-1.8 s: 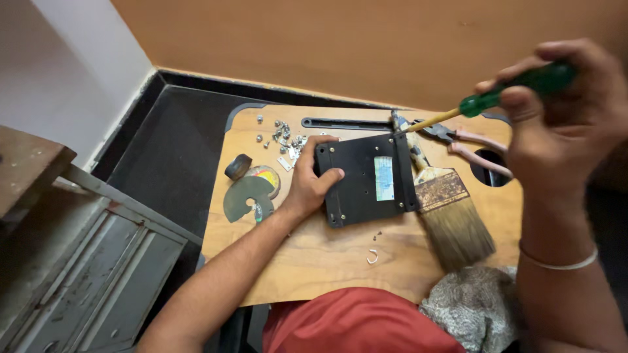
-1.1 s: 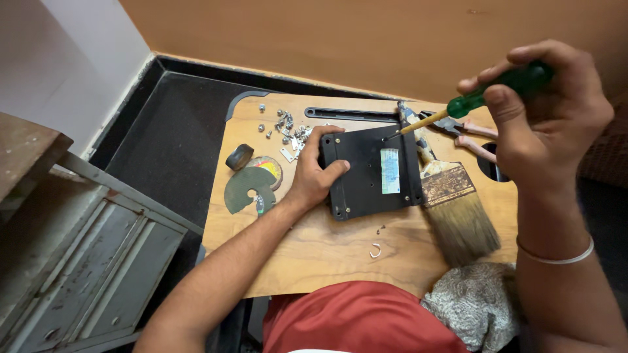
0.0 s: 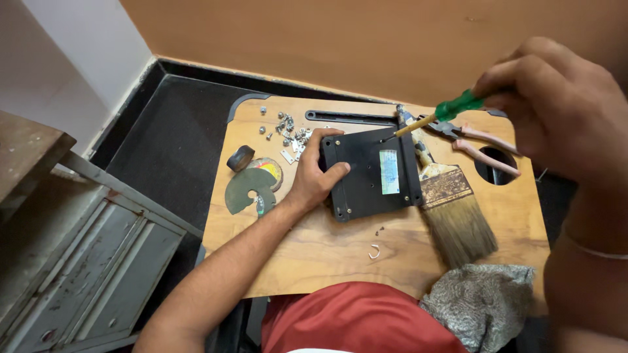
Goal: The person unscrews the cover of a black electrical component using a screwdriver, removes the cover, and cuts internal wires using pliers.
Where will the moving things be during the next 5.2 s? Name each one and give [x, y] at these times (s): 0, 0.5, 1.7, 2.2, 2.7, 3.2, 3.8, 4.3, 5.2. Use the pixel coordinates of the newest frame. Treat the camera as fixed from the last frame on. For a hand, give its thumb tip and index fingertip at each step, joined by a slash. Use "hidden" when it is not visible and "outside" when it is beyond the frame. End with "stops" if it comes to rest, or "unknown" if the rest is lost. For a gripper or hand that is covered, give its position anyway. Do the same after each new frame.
green-handled screwdriver: [449, 111] [452, 111] [456, 107] [453, 104] [354, 78] [533, 79] [476, 87] [478, 113] [454, 113]
right hand: [485, 92]/[488, 79] [505, 99]/[485, 83] [495, 113]/[501, 99] [498, 88]/[486, 73] [361, 115]/[374, 90] [515, 42]/[494, 41] [495, 52]/[480, 49] [611, 92]/[515, 113] [544, 57]/[507, 94]

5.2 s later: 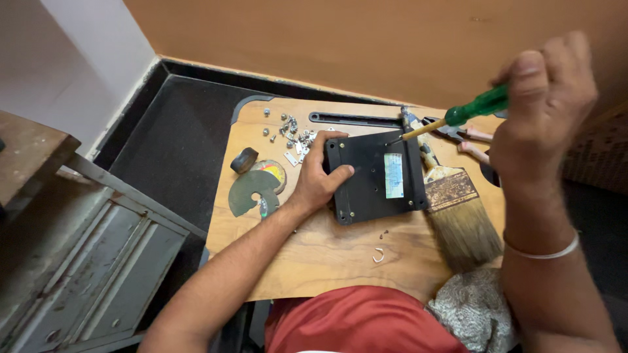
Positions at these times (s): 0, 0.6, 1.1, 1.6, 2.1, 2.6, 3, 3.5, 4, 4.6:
green-handled screwdriver: [458, 116] [464, 113] [458, 124] [472, 118] [464, 116] [461, 131] [461, 127] [460, 141] [459, 123] [464, 133]
right hand: [549, 61]/[512, 97] [517, 98]/[502, 89] [499, 115]/[514, 104] [523, 64]/[524, 67] [512, 87]/[513, 76] [507, 128]/[511, 99] [498, 108]/[510, 83] [501, 136]/[509, 96] [503, 114]/[505, 101] [491, 122]/[523, 92]

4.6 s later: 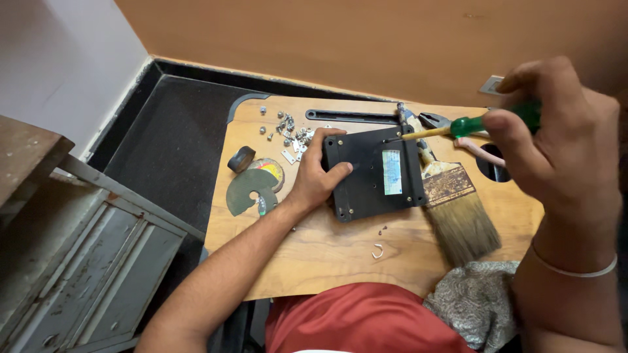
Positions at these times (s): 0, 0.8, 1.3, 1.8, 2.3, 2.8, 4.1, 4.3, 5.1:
green-handled screwdriver: [461, 126] [457, 125] [458, 127] [554, 75] [568, 74] [454, 163] [504, 162] [553, 137] [460, 157]
black plastic electrical housing: [374, 174] [375, 174] [375, 173] [375, 174] [373, 174] [338, 149] [329, 146] [331, 146] [348, 160]
left hand: [348, 166]/[341, 136] [349, 167]/[342, 135] [349, 166]/[342, 135] [350, 167]/[343, 135] [346, 165]/[341, 134] [300, 154]/[298, 119] [293, 148]/[289, 114] [295, 148]/[290, 113] [326, 171]/[313, 130]
right hand: [488, 115]/[519, 85] [477, 114]/[508, 80] [490, 134]/[517, 99] [553, 75]/[576, 32] [525, 88]/[540, 52] [441, 183]/[436, 165] [488, 139]/[500, 129] [564, 102]/[575, 92] [472, 174]/[483, 157]

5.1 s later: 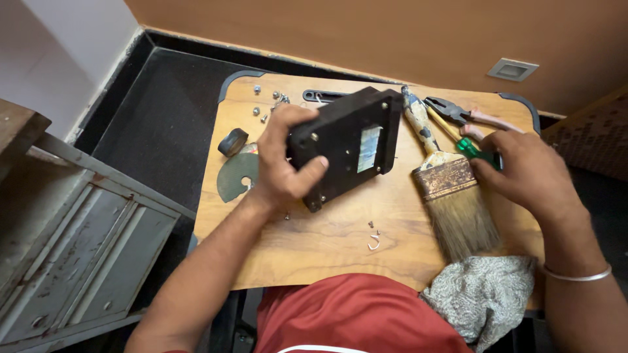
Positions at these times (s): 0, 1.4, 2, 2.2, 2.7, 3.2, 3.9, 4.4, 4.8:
green-handled screwdriver: [464, 145] [430, 117] stops
black plastic electrical housing: [345, 147] [363, 162] stops
black coil assembly with white wires: hidden [358, 143] [347, 126] [343, 116] [343, 105] [345, 115] [333, 111] [337, 110] [347, 113]
small green circuit board with relay: hidden hidden [365, 159] [360, 143] [388, 153] [399, 153] [408, 151] [417, 144] [420, 148]
left hand: [321, 159]/[308, 113] [368, 196]/[385, 148] [351, 141]/[349, 103] [350, 134]/[346, 94] [348, 125]/[341, 88] [354, 138]/[341, 102] [344, 130]/[320, 101] [347, 131]/[321, 103] [356, 131]/[336, 101]
right hand: [475, 163]/[488, 146] [408, 163]/[418, 139] [402, 169]/[415, 144] [391, 176]/[397, 134] [390, 174]/[398, 134] [406, 167]/[410, 145] [426, 160]/[423, 145] [423, 156]/[438, 133] [437, 144]/[430, 125]

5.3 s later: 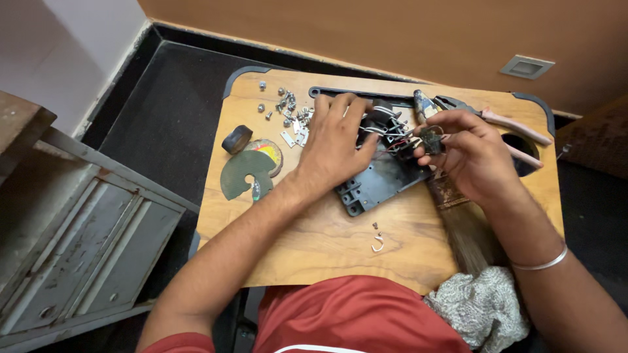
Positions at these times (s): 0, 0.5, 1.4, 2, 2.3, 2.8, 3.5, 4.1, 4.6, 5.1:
small green circuit board with relay: [430, 141] [427, 159] [403, 152] [394, 146] [395, 153] [406, 154] [409, 153] [405, 151] [397, 155] [393, 158]
left hand: [373, 140]/[366, 107] [399, 172]/[397, 150] [391, 157]/[386, 150] [384, 143]/[374, 142] [389, 154]/[384, 143] [386, 163]/[389, 152] [388, 168]/[387, 147] [388, 163]/[380, 150] [393, 164]/[384, 151] [389, 165]/[384, 153]
right hand: [448, 138]/[434, 121] [440, 150]/[426, 144] [413, 154]/[416, 147] [445, 153]/[445, 155] [443, 191]/[442, 182] [412, 174]/[405, 148] [415, 168]/[415, 144] [413, 164]/[414, 132] [406, 166]/[403, 150] [403, 171]/[404, 159]

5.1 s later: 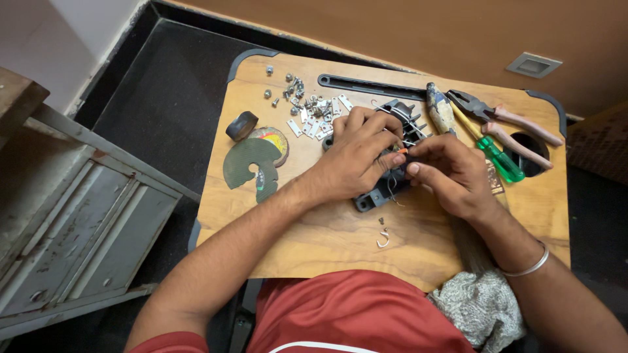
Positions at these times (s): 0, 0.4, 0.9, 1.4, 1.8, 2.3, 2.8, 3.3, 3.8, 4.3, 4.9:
black coil assembly with white wires: [399, 119] [399, 119] [399, 119] [399, 119] [399, 119] [399, 119] [387, 128] [389, 121] stops
small green circuit board with relay: [405, 155] [407, 153] [414, 153] [411, 152] [408, 155] [418, 151] [434, 151] [427, 156] [410, 153] [410, 145] [414, 148]
left hand: [401, 161]/[396, 149] [399, 162]/[407, 142] [397, 158]/[405, 144] [392, 161]/[392, 155] [389, 160]/[386, 157] [390, 156]/[389, 147] [391, 156]/[391, 134] [397, 161]/[402, 140] [401, 170]/[402, 146] [402, 163]/[400, 141] [407, 164]/[406, 141]
right hand: [414, 168]/[416, 156] [415, 168]/[449, 144] [416, 169]/[456, 135] [411, 171]/[424, 140] [416, 170]/[426, 146] [427, 165]/[442, 143] [447, 160]/[451, 135] [442, 165]/[444, 141] [428, 167]/[437, 144] [417, 149]/[430, 144] [437, 149]/[438, 148]

